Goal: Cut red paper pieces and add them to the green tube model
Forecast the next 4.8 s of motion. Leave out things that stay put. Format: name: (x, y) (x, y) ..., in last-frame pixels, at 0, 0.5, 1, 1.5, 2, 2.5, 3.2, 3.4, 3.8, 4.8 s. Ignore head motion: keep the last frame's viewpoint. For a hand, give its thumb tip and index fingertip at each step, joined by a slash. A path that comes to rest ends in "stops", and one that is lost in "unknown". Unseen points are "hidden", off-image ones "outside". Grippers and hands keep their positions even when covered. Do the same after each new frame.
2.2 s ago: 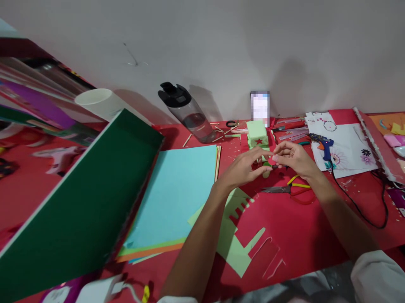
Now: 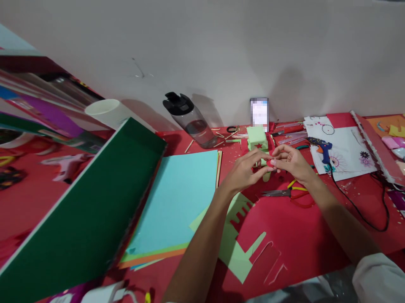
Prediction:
right hand: (269, 163)/(274, 156) (276, 170)/(272, 157) (267, 182)/(263, 175) (265, 175)/(263, 173) (265, 173)/(265, 170) (266, 173)/(265, 168) (267, 171)/(259, 166) stops

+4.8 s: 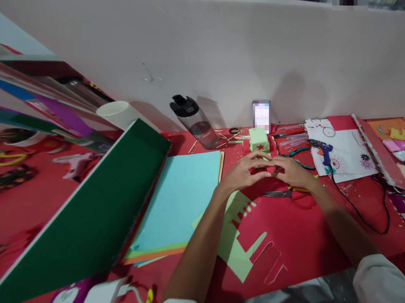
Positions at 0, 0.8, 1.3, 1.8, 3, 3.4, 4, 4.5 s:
light green paper tube: hidden (256, 181) (265, 184) (257, 191) (222, 174) stops
yellow-handled scissors: (289, 194) (289, 194) (289, 194) (294, 194) hidden (325, 186) (324, 189) (336, 194)
left hand: (271, 174)/(277, 167) (267, 171)/(270, 172) (265, 179)/(266, 181) (258, 185)/(259, 188) (243, 183)/(242, 186) (267, 191)/(268, 193) (265, 189)/(269, 189) (267, 198)/(269, 197)
right hand: (267, 173)/(259, 166) (259, 181)/(254, 169) (270, 196)/(273, 188) (279, 198)/(275, 194) unknown

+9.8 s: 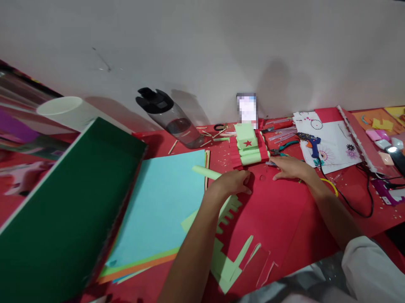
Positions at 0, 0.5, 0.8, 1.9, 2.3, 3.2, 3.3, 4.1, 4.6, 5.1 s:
blue-grey pen: (272, 163) (272, 166) (273, 168) (277, 157) (261, 169) hidden hidden (274, 173) (275, 174) (275, 178)
small grey pen cap: hidden hidden hidden (273, 156) (258, 169) (246, 175) stops
left hand: (247, 192)/(245, 186) (248, 192)/(245, 185) (250, 191)/(246, 186) (255, 182)/(249, 182) (255, 172)/(254, 175) (252, 179)/(245, 181) (258, 189)/(256, 189) (270, 207)/(262, 186) (268, 201)/(261, 186) (266, 200)/(260, 188)
right hand: (274, 179)/(270, 166) (275, 179)/(275, 173) (276, 177)/(274, 174) (273, 161)/(274, 159) (259, 172)/(260, 170) (282, 173)/(268, 178) (279, 171)/(267, 177) (265, 170)/(268, 169) (263, 174)/(257, 173) (264, 180)/(266, 182)

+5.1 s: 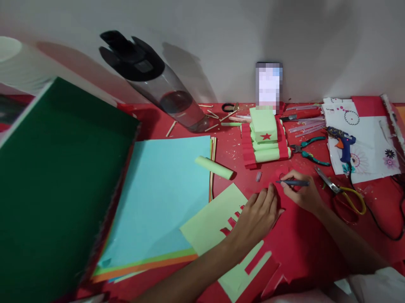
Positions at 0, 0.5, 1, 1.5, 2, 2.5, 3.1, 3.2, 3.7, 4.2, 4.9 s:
left hand: (282, 206)/(275, 190) (281, 205)/(274, 191) (279, 204)/(274, 191) (279, 203)/(274, 191) (278, 202)/(274, 189) (262, 201)/(272, 189) (262, 203)/(271, 187) (262, 202)/(271, 186) (258, 196)/(271, 185) stops

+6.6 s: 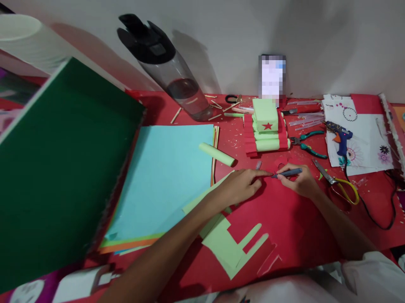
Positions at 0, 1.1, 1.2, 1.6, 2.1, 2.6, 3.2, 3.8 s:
blue-grey pen: (289, 173) (297, 169) (295, 168) (288, 169) stops
left hand: (258, 181)/(269, 175) (259, 183)/(270, 174) (263, 186)/(270, 174) (270, 196)/(272, 177) (266, 196)/(274, 179) stops
right hand: (279, 176)/(277, 176) (284, 170)/(286, 171) (283, 169)/(285, 170) (281, 169)/(281, 170) (278, 169)/(278, 171) stops

